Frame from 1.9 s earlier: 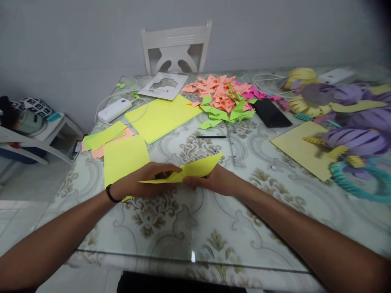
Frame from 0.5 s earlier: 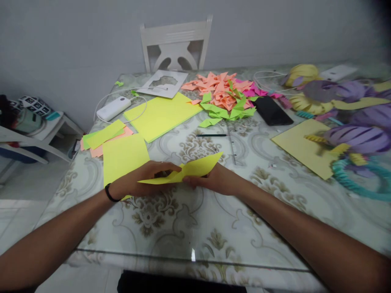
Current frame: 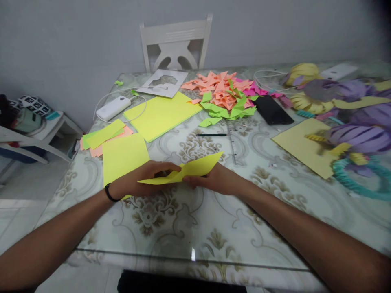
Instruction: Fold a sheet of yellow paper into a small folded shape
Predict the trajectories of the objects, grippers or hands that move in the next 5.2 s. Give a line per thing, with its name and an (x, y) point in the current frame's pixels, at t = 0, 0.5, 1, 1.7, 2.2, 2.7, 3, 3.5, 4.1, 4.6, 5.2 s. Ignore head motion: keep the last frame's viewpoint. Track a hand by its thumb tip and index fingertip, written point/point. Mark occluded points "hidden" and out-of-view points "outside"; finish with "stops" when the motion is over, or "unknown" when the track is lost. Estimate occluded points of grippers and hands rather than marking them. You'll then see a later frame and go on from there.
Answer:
folded yellow paper triangle: (183, 172) (183, 172) (182, 173) (182, 173) (182, 173) (182, 173) (182, 173) (182, 173) (188, 160) (190, 155) (176, 183)
left hand: (172, 185)/(182, 173) (170, 187)/(182, 173) (170, 187)/(182, 172) (168, 187)/(181, 172) (169, 187)/(181, 173) (169, 187)/(182, 172) (169, 188)/(182, 172) (168, 188)/(182, 172) (174, 174)/(181, 175) (162, 156)/(176, 165) (175, 179)/(182, 163)
right hand: (182, 180)/(187, 181) (183, 181)/(187, 182) (182, 181)/(184, 180) (182, 181)/(183, 178) (182, 182)/(183, 178) (181, 181)/(184, 181) (182, 181)/(184, 180) (182, 182)/(183, 179) (187, 167)/(185, 166) (189, 163)/(189, 159) (186, 185)/(184, 181)

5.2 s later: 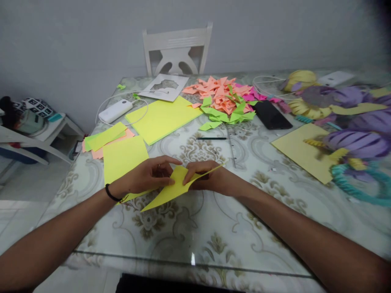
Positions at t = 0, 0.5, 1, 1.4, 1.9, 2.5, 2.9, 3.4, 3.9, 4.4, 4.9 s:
folded yellow paper triangle: (177, 186) (178, 182) (175, 187) (174, 188) (173, 190) (171, 193) (171, 195) (178, 188) (180, 182) (182, 178) (185, 196)
left hand: (175, 181)/(182, 166) (172, 173)/(176, 160) (174, 174)/(177, 166) (175, 178)/(179, 167) (175, 179)/(177, 173) (175, 179)/(173, 182) (175, 177)/(170, 181) (176, 178)/(170, 182) (176, 179)/(172, 183) (176, 181)/(172, 184) (176, 180)/(163, 184)
right hand: (186, 188)/(184, 184) (188, 188)/(189, 184) (185, 184)/(182, 181) (184, 186)/(182, 181) (181, 188)/(182, 186) (178, 196)/(183, 193) (179, 196)/(177, 195) (183, 196)/(187, 190) (181, 185)/(182, 177) (181, 185)/(182, 180) (181, 189)/(173, 188)

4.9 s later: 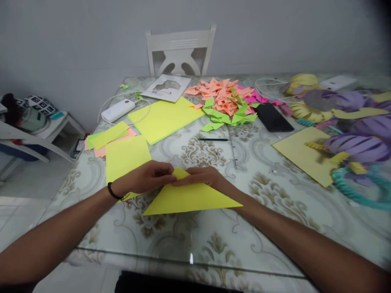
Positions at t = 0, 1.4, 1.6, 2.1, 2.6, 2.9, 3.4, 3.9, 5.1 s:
folded yellow paper triangle: (186, 195) (183, 184) (183, 184) (182, 184) (182, 183) (181, 184) (184, 184) (183, 185) (180, 171)
left hand: (177, 180)/(165, 183) (178, 183)/(176, 186) (178, 179)/(180, 178) (177, 179)/(172, 183) (178, 183)/(177, 182) (178, 182)/(176, 184) (177, 181)/(172, 184) (177, 182)/(171, 184) (178, 173)/(169, 179)
right hand: (182, 189)/(174, 187) (182, 194)/(185, 185) (182, 193)/(184, 187) (182, 189)/(186, 187) (182, 187)/(188, 186) (182, 191)/(184, 187) (184, 203)/(181, 188) (179, 209)/(181, 198) (183, 178)/(181, 166)

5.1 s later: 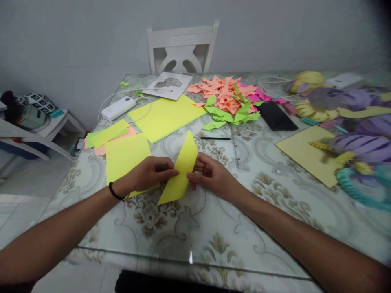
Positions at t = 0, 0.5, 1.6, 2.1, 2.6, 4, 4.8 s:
folded yellow paper triangle: (182, 170) (181, 162) (183, 175) (184, 175) (183, 175) (182, 176) (179, 175)
left hand: (179, 173)/(170, 178) (177, 168)/(173, 174) (180, 174)/(180, 165) (182, 177)/(162, 181) (182, 177)/(163, 182) (179, 176)/(162, 183) (177, 178)/(178, 186)
right hand: (185, 177)/(183, 165) (194, 169)/(182, 172) (182, 183)/(186, 183) (182, 179)/(187, 180) (182, 180)/(189, 181) (182, 180)/(188, 181) (182, 182)/(188, 186)

